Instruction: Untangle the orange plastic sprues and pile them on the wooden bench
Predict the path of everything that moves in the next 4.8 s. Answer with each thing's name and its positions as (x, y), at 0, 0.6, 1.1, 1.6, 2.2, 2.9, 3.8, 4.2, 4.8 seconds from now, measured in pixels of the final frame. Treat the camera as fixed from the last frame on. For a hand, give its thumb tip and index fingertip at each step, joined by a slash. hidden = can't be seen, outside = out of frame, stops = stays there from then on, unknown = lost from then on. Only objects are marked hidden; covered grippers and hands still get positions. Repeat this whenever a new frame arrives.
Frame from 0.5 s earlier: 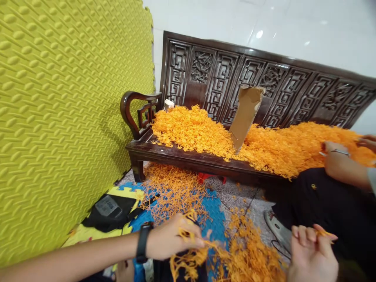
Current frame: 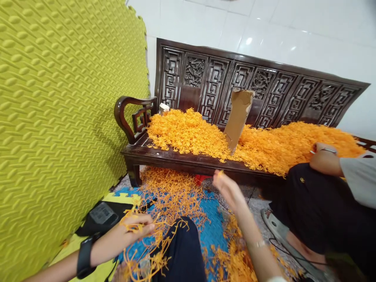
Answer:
orange plastic sprue: (147, 247) (141, 220) (153, 231) (165, 226) (173, 232) (174, 214) (151, 214) (159, 221) (157, 215)
small orange plastic floret: hidden hidden hidden hidden hidden (223, 178) (294, 150) (232, 158) hidden
left hand: (156, 225)/(147, 240) (153, 202)/(154, 209) (166, 214)/(162, 224) (165, 220)/(151, 229) (177, 232)/(156, 247) (176, 217)/(158, 234) (158, 216)/(139, 240) (163, 218)/(148, 237) (159, 208)/(146, 226)
right hand: (218, 183)/(215, 179) (194, 213)/(189, 210) (179, 225)/(178, 212) (206, 221)/(208, 218) (224, 205)/(226, 206) (226, 174)/(230, 175) (277, 144)/(283, 142) (232, 161)/(234, 152) (201, 183)/(200, 181)

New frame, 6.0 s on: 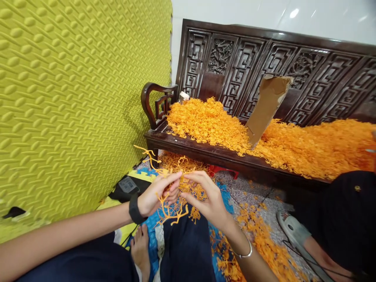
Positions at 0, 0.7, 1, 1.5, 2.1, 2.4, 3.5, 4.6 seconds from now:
orange plastic sprue: (173, 192) (183, 202) (183, 210) (166, 196) (165, 188) (175, 185) (176, 179) (168, 167)
left hand: (181, 172)/(170, 191) (190, 184)/(177, 199) (196, 198)/(177, 210) (172, 179)/(158, 195) (173, 172)/(161, 189) (178, 168)/(179, 183) (184, 166)/(181, 175) (171, 162)/(181, 161)
right hand: (188, 196)/(185, 181) (191, 200)/(190, 197) (199, 203)/(201, 204) (233, 158)/(232, 153) (186, 201)/(177, 186) (186, 189)/(183, 175) (191, 204)/(186, 210) (213, 155)/(213, 147)

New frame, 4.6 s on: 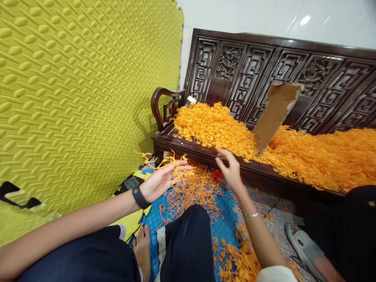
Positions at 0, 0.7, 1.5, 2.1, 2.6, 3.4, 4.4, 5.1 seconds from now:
orange plastic sprue: (175, 168) (182, 196) (175, 191) (176, 180) (182, 187) (173, 201) (175, 167) (193, 178)
left hand: (178, 163)/(187, 163) (192, 184)/(189, 196) (178, 181)/(164, 190) (171, 164)/(159, 178) (182, 169)/(167, 180) (186, 196)/(166, 201) (184, 158)/(182, 168) (185, 206)/(202, 175)
right hand: (219, 158)/(219, 151) (195, 214)/(194, 218) unknown

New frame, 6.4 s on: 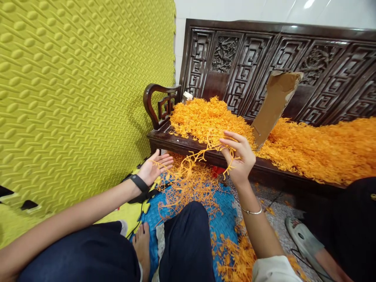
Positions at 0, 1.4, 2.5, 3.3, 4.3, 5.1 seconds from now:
orange plastic sprue: (203, 154) (182, 175) (185, 177) (174, 167) (171, 160) hidden
small orange plastic floret: hidden hidden (204, 176) (234, 174) hidden hidden
left hand: (164, 151)/(173, 157) (188, 185)/(195, 168) (197, 179)/(186, 186) (179, 170)/(169, 176) (182, 168)/(188, 159) (174, 209)/(173, 201)
right hand: (222, 148)/(220, 142) (193, 183)/(189, 172) (202, 178)/(202, 183) (236, 175)/(234, 171) (199, 173)/(193, 167) (249, 233)/(252, 236)

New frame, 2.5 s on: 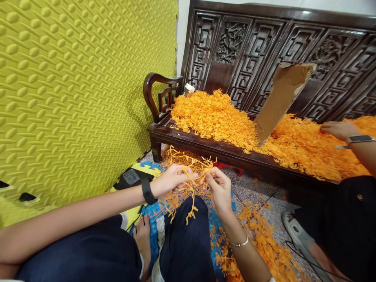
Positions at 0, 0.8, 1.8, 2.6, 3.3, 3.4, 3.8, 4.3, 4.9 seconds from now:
orange plastic sprue: (188, 172) (176, 161) (173, 155) hidden hidden hidden hidden hidden hidden
orange plastic sprue with florets: hidden hidden hidden (260, 236) (343, 253) outside outside outside (246, 264)
small orange plastic floret: (207, 172) (237, 170) hidden hidden hidden hidden hidden hidden hidden
left hand: (201, 175)/(189, 181) (181, 165)/(171, 171) (185, 163)/(191, 153) (175, 203)/(174, 196) unknown
right hand: (205, 173)/(205, 178) (240, 171)/(237, 167) (202, 168)/(195, 162) (248, 227)/(250, 229) outside outside unknown

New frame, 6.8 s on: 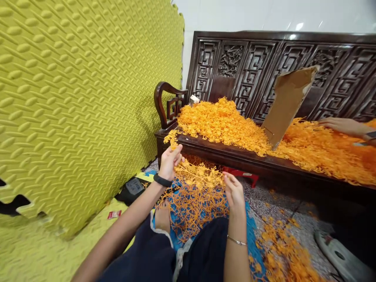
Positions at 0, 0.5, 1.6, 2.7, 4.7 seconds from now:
orange plastic sprue with florets: (194, 167) (189, 177) (186, 205) (183, 212) (185, 207)
left hand: (184, 146)/(179, 153) (189, 170)/(190, 184) (189, 190)/(186, 200) (184, 187)/(184, 203) (185, 185)/(188, 195)
right hand: (224, 178)/(225, 174) (212, 184)/(218, 165) unknown

